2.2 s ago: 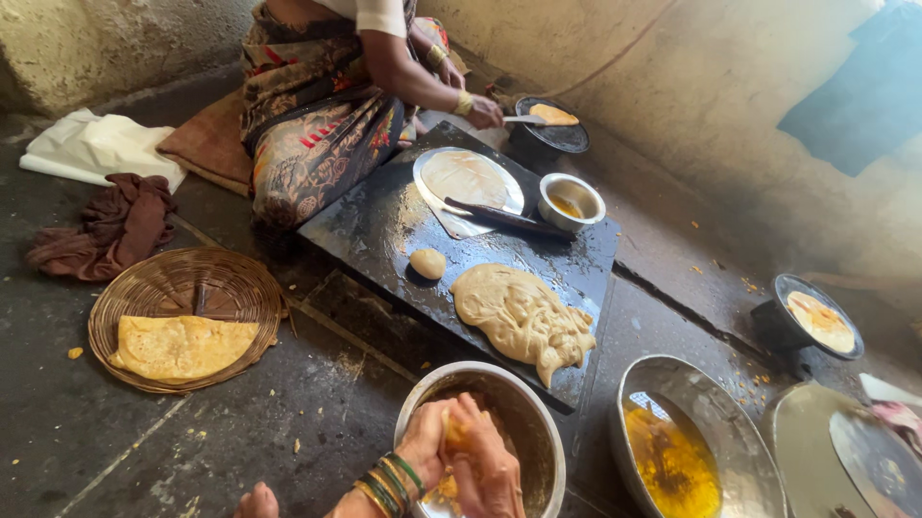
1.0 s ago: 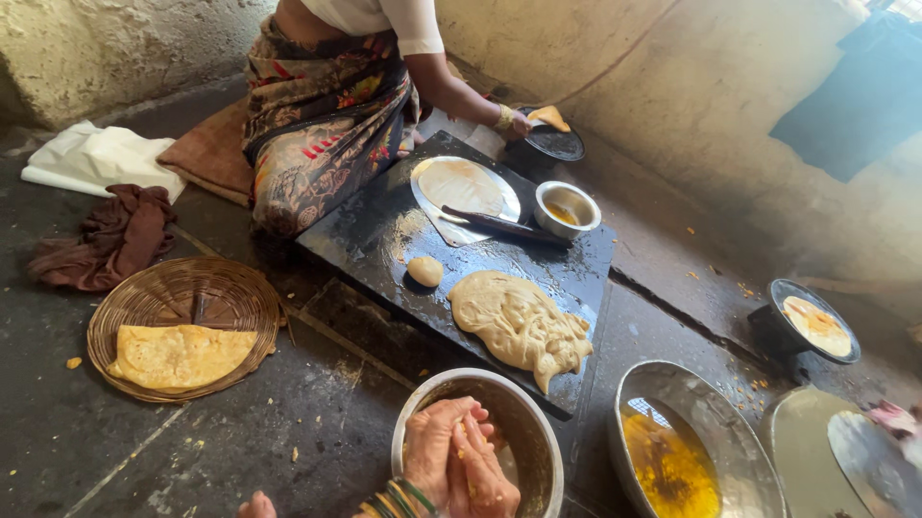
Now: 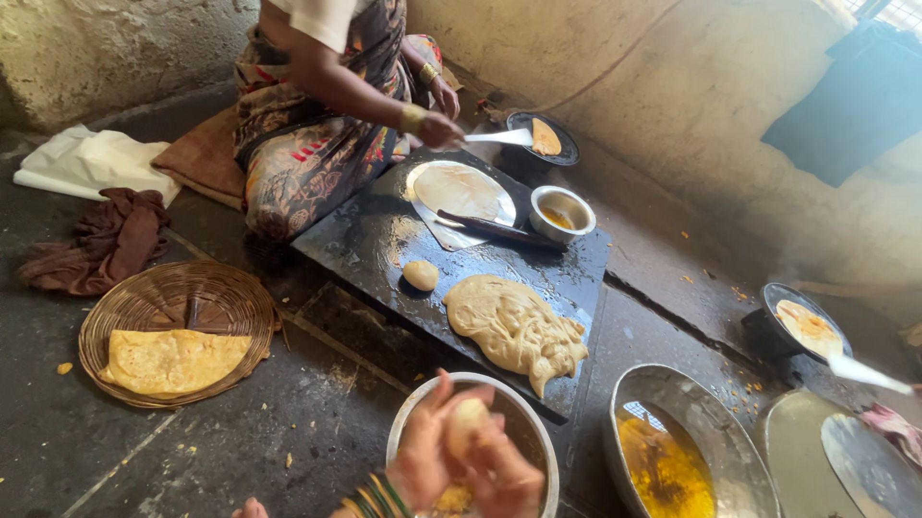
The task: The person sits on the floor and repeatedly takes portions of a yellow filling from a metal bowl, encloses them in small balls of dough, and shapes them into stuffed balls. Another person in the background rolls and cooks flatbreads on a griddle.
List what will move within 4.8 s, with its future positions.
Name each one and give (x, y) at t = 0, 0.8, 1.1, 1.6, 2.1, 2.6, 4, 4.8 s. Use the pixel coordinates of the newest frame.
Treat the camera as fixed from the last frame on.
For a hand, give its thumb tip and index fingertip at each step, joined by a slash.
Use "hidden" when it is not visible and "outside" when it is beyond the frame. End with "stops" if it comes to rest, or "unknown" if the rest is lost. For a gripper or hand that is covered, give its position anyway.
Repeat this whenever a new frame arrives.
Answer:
stuffed dough ball: (465, 427) (474, 426) (450, 438) (467, 429) (452, 437) hidden (458, 469) (481, 477)
left hand: (430, 380)/(479, 392) (435, 373)/(474, 395) (444, 401)/(460, 410) (459, 390)/(480, 410) (429, 395)/(456, 399) (440, 399)/(497, 428) (434, 404)/(483, 426) (449, 410)/(483, 435)
right hand: (470, 449)/(475, 421) (482, 439)/(476, 420) (458, 453)/(459, 439) (482, 448)/(469, 430) (448, 462)/(460, 425) (473, 445)/(485, 423) (453, 467)/(467, 421) (471, 463)/(485, 425)

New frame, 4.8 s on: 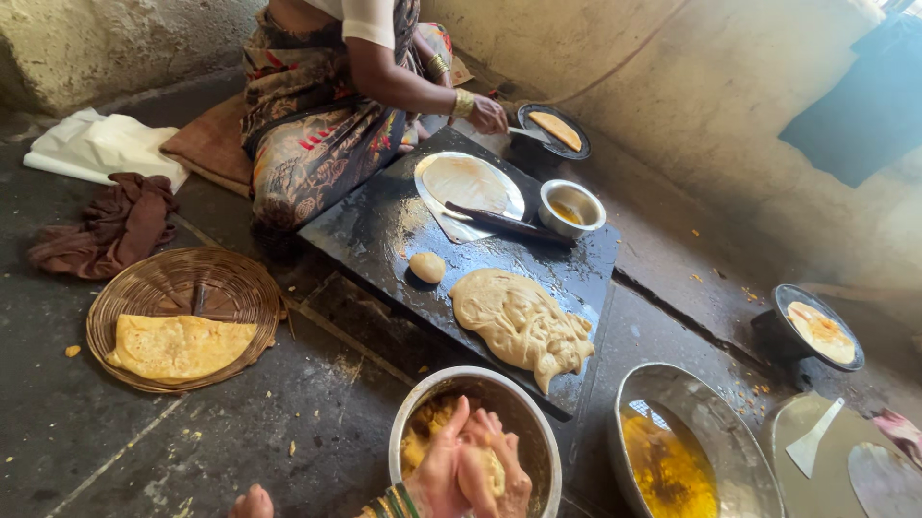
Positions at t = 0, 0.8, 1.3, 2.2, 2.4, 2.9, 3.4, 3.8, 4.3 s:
stuffed dough ball: (484, 470) (474, 473) (475, 470) (463, 451) (487, 443) (479, 444) (474, 453) (480, 452) hidden
left hand: (453, 403)/(487, 428) (442, 403)/(486, 418) (437, 410)/(469, 407) (449, 390)/(477, 396) (475, 413)/(494, 413) (487, 412)/(486, 422) (477, 424)/(478, 403) (442, 382)/(464, 383) (439, 390)/(481, 409)
right hand: (474, 456)/(489, 419) (473, 443)/(466, 423) (482, 430)/(480, 431) (476, 444)/(480, 427) (487, 444)/(500, 419) (489, 450)/(490, 432) (497, 445)/(495, 428) (509, 446)/(488, 434) (489, 416)/(476, 402)

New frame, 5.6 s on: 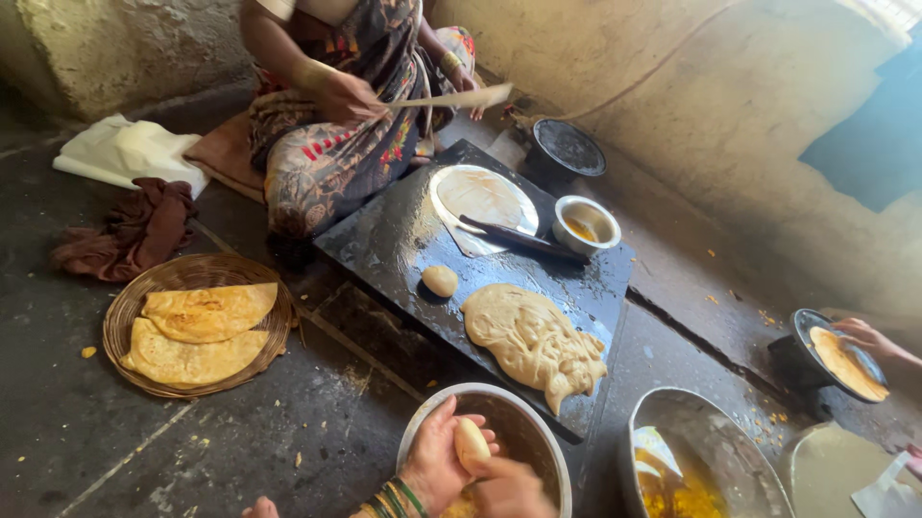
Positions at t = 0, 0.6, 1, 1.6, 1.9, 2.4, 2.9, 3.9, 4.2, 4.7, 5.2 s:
stuffed dough ball: (471, 445) (476, 455) (449, 436) (582, 302) (566, 288) stops
small pinched-off piece of dough: hidden hidden hidden hidden hidden hidden (588, 389) (540, 448) (528, 444) (513, 448) (526, 468)
left hand: (450, 400)/(480, 421) (464, 411)/(481, 398) (438, 402)/(481, 414) (460, 409)/(490, 429) (461, 421)/(489, 444) (468, 432)/(490, 457) (475, 433)/(493, 459) (513, 461)/(512, 436) (528, 448)/(532, 437) (511, 429)/(512, 436) (530, 460)/(514, 421)
right hand: (480, 474)/(472, 463) (477, 460)/(485, 443) (465, 454)/(467, 423) (595, 288)/(588, 292) (605, 349)/(606, 337) (571, 407)/(596, 379) (579, 394)/(584, 391) (545, 459)/(538, 450) (539, 458)/(520, 461) (509, 465)/(525, 434) (528, 467)/(521, 466)

